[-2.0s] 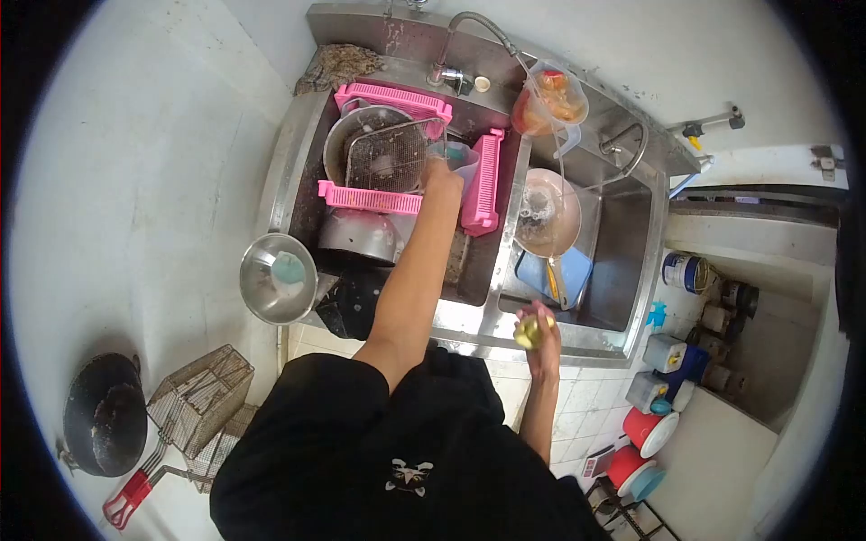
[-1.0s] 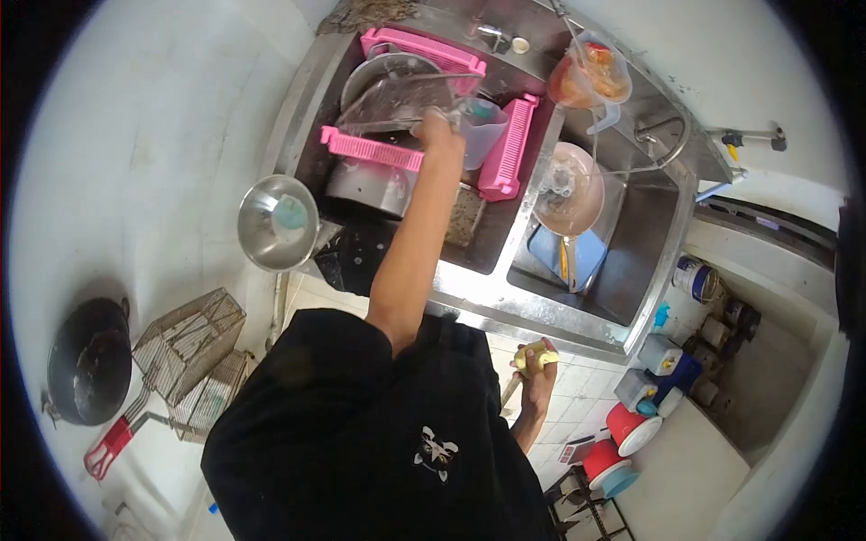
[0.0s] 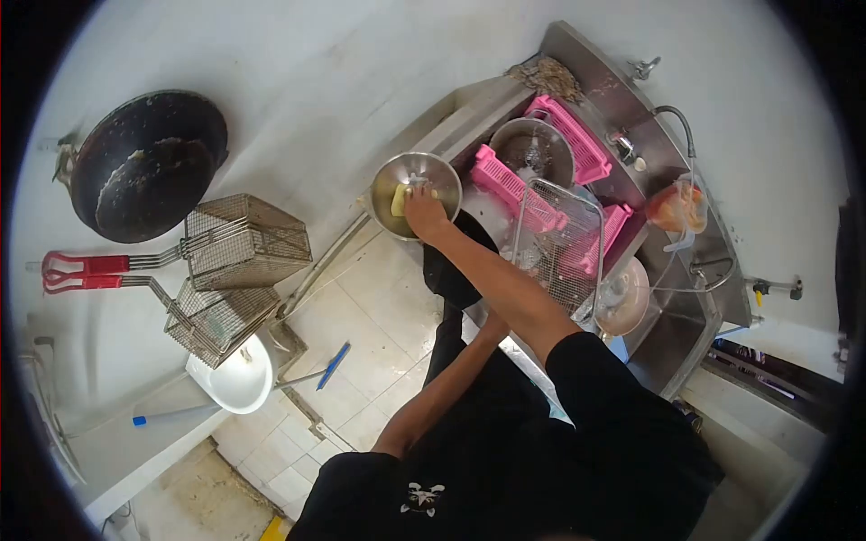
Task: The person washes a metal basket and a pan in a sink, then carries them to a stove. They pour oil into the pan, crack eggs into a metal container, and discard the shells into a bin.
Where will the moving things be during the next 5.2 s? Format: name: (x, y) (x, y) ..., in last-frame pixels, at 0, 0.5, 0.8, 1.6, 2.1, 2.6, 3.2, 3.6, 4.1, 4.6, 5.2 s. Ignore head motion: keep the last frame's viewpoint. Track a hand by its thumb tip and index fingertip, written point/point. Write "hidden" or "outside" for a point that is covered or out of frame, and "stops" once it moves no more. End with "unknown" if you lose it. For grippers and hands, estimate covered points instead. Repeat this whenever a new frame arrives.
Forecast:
rectangular wire mesh basket: (558, 252) (565, 266) (582, 305) (609, 322) (620, 306) (618, 300) (610, 320) (623, 337) (614, 353) (619, 338) (612, 310)
yellow sponge: (401, 200) (584, 201) (567, 267) (611, 283) (621, 275) (580, 334) (642, 299) (647, 280) (636, 267) (587, 318) (579, 381)
left hand: (527, 296)/(522, 271) (524, 280)/(520, 252) (538, 311)/(539, 281) (570, 322)/(574, 298) (576, 310)/(580, 285) (568, 304)/(573, 276) (566, 320)/(566, 292) (581, 336)/(584, 309) (575, 342)/(582, 319) (579, 333)/(586, 311) (571, 301)/(574, 280)
right hand: (413, 202)/(412, 191) (573, 218)/(578, 190) (574, 275)/(575, 259) (608, 295)/(613, 285) (614, 296)/(616, 288) (588, 346)/(586, 335) (633, 307)/(635, 302) (641, 293)/(641, 289) (633, 280)/(638, 271) (593, 330)/(594, 321) (598, 380)/(594, 369)

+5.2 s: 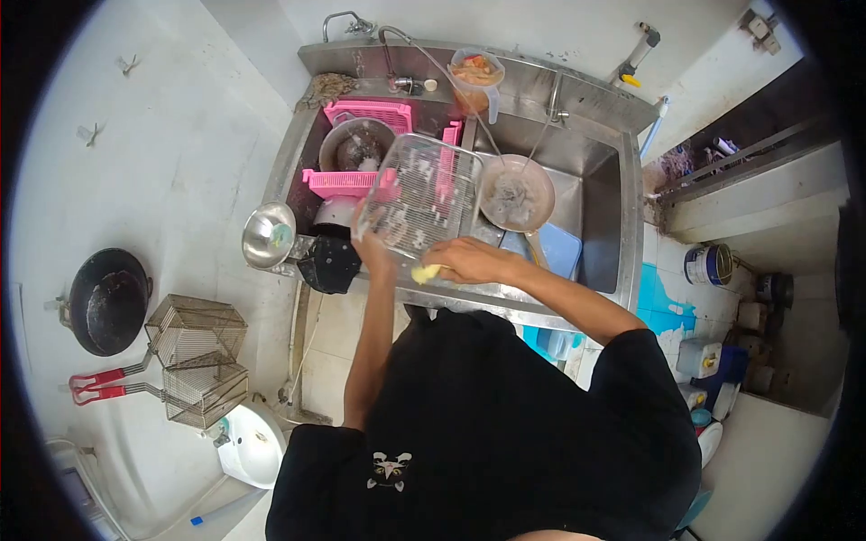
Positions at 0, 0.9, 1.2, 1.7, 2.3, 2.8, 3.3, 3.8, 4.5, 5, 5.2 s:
rectangular wire mesh basket: (422, 197) (416, 197) (415, 206) (450, 208) (468, 199) (466, 208) (414, 159) (391, 193) (349, 192) (359, 198) (394, 197)
yellow sponge: (426, 272) (445, 123) (429, 97) (408, 112) (401, 113) (429, 110) (431, 245) (454, 168) (398, 216) (408, 119) (271, 192)
left hand: (367, 216)/(365, 202) (346, 211)/(353, 192) (340, 190)/(348, 170) (378, 161)/(373, 135) (414, 181)/(404, 159) (417, 175)/(415, 166) (349, 162)/(369, 156) (356, 178)/(372, 182) (347, 181)/(365, 163) (331, 208)/(347, 205) (348, 213)/(362, 215)
right hand: (447, 259)/(433, 253) (467, 132)/(450, 117) (440, 115)/(418, 103) (433, 133)/(390, 110) (415, 135)/(391, 118) (440, 132)/(418, 119) (459, 237)/(435, 235) (464, 167)/(456, 153) (397, 227)/(390, 212) (381, 111)/(382, 100) (265, 175)/(262, 163)

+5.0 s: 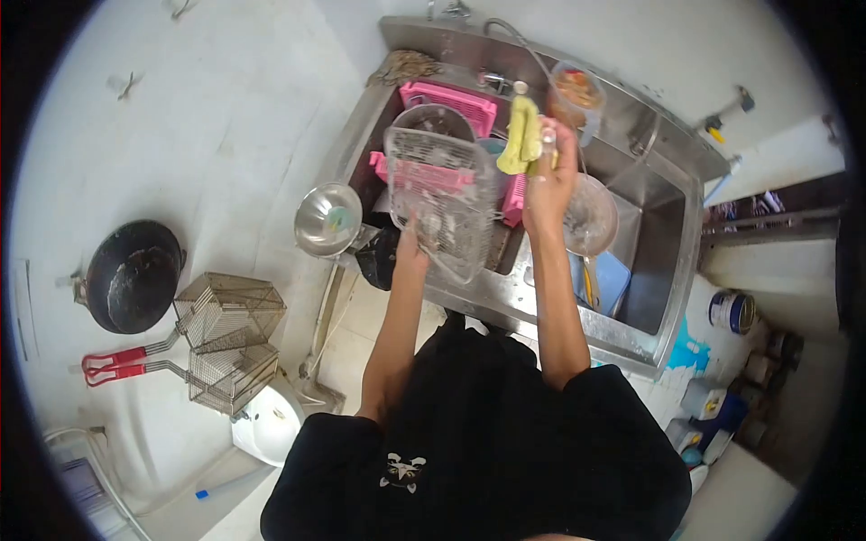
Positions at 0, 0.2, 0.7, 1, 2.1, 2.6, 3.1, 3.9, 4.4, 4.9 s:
rectangular wire mesh basket: (441, 200) (474, 204) (469, 206) (595, 235) (595, 201) (601, 191) (596, 220) (604, 201) (617, 203) (601, 210)
yellow sponge: (520, 134) (344, 179) (340, 209) stops
left hand: (409, 207)/(425, 205) (423, 212)/(435, 214) (430, 208)/(435, 207) (545, 220)/(523, 209) (574, 161)/(580, 169) (581, 155)/(577, 164) (592, 165)/(584, 181) (582, 169)/(572, 187) (584, 172)/(582, 173) (571, 189)/(564, 186)
right hand: (525, 137)/(522, 122) (361, 173)/(356, 156) (507, 216)/(532, 192) (628, 261)/(634, 251) (579, 177)/(587, 172) (598, 175)/(600, 170) (608, 172)/(606, 175) (613, 175)/(605, 176) (637, 171)/(631, 179) (597, 179)/(592, 181)

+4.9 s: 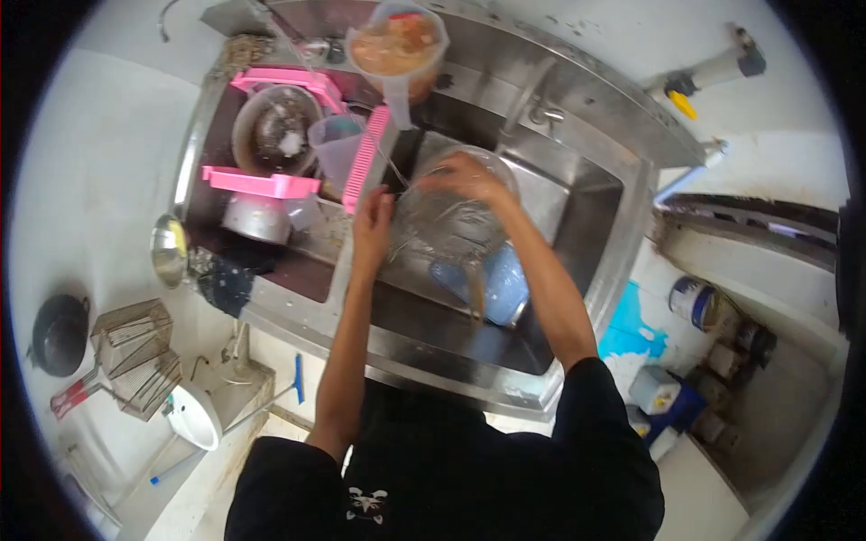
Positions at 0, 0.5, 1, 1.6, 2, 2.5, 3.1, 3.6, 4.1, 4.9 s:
rectangular wire mesh basket: (444, 223) (440, 198) (409, 228) (454, 205) (460, 191) (457, 210) (472, 204) (461, 185) (444, 186) (454, 196)
left hand: (388, 197)/(388, 189) (391, 209)/(378, 203) (391, 220)/(407, 218) (385, 189)/(380, 178) (398, 198)/(396, 176) (387, 169)/(401, 165) (390, 120)/(398, 142) (352, 195)/(361, 186) (378, 195)/(382, 187) (398, 189)/(390, 172)
right hand: (435, 178)/(437, 176) (438, 168)/(443, 162) (425, 257)/(416, 213) (502, 153)/(499, 157) (510, 140)/(506, 143) (504, 154)/(502, 154) (509, 152)/(504, 157) (503, 139)/(499, 139) (496, 159)/(495, 144) (495, 160)/(494, 145)

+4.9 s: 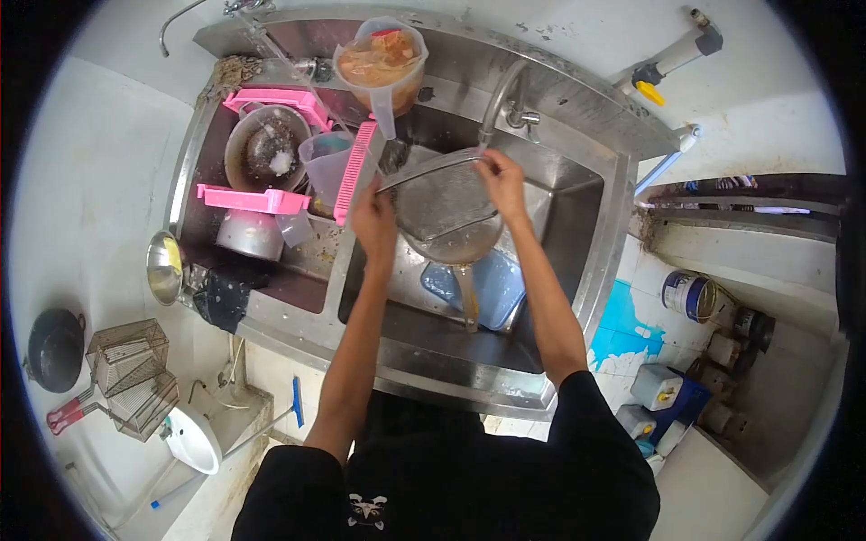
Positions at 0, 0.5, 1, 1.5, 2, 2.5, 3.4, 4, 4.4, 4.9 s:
rectangular wire mesh basket: (440, 199) (507, 180) (532, 185) (515, 179) (429, 180) (427, 195) (475, 185) (502, 197) (425, 203) (428, 195)
left hand: (386, 194)/(378, 179) (452, 163)/(453, 151) (469, 157)/(471, 149) (443, 156)/(454, 149) (370, 182)/(377, 170) (363, 216)/(364, 206) (386, 148)/(401, 162) (432, 149)/(431, 161) (358, 204)/(364, 193) (383, 201)/(373, 194)
right hand: (477, 163)/(475, 149) (558, 182)/(555, 165) (586, 204)/(588, 188) (571, 199)/(570, 176) (494, 171)/(483, 152) (474, 157)/(464, 139) (535, 158)/(537, 151) (557, 169)/(562, 163) (453, 151)/(445, 143) (484, 155)/(480, 145)

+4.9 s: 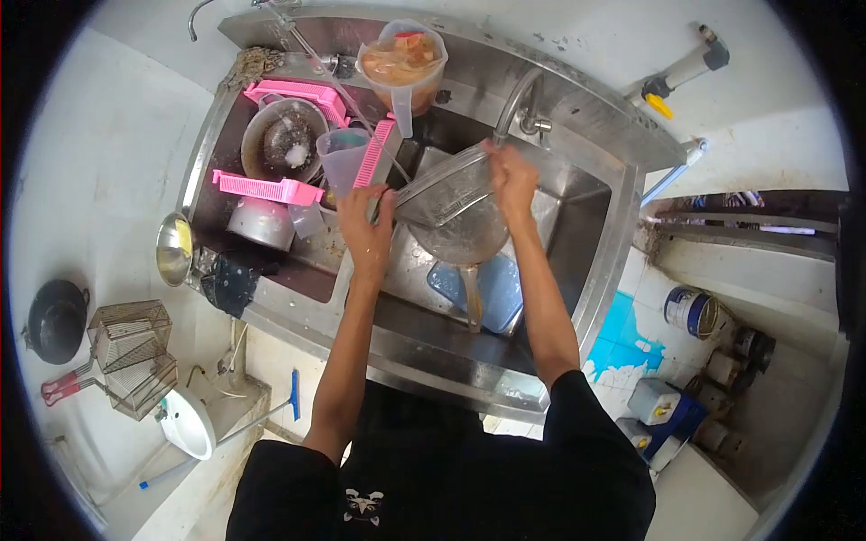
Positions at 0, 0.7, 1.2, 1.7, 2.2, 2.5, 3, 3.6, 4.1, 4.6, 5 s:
rectangular wire mesh basket: (441, 192) (462, 203) (428, 197) (467, 206) (471, 198) (464, 199) (452, 198) (347, 259) (191, 390) (228, 415) (219, 411)
yellow-orange spatula: (478, 298) (478, 298) (478, 298) (478, 298) (478, 298) (478, 298) (478, 298) (478, 298) (499, 289) (527, 278) (482, 157)
left hand: (398, 194)/(389, 187) (450, 137)/(450, 158) (382, 184)/(384, 168) (297, 291)/(306, 283) (305, 297)/(315, 290) (313, 291)/(322, 284) (415, 211)/(404, 176) (281, 303)/(277, 264) (185, 451)/(175, 441) (223, 452)/(214, 448) (216, 453)/(211, 447)
right hand: (497, 157)/(493, 147) (509, 160)/(505, 151) (472, 159)/(467, 150) (525, 161)/(520, 150) (536, 162)/(532, 150) (521, 159)/(517, 148) (480, 157)/(474, 145) (497, 266)/(501, 269) (479, 282)/(480, 283) (521, 287)/(518, 286) (471, 157)/(474, 164)

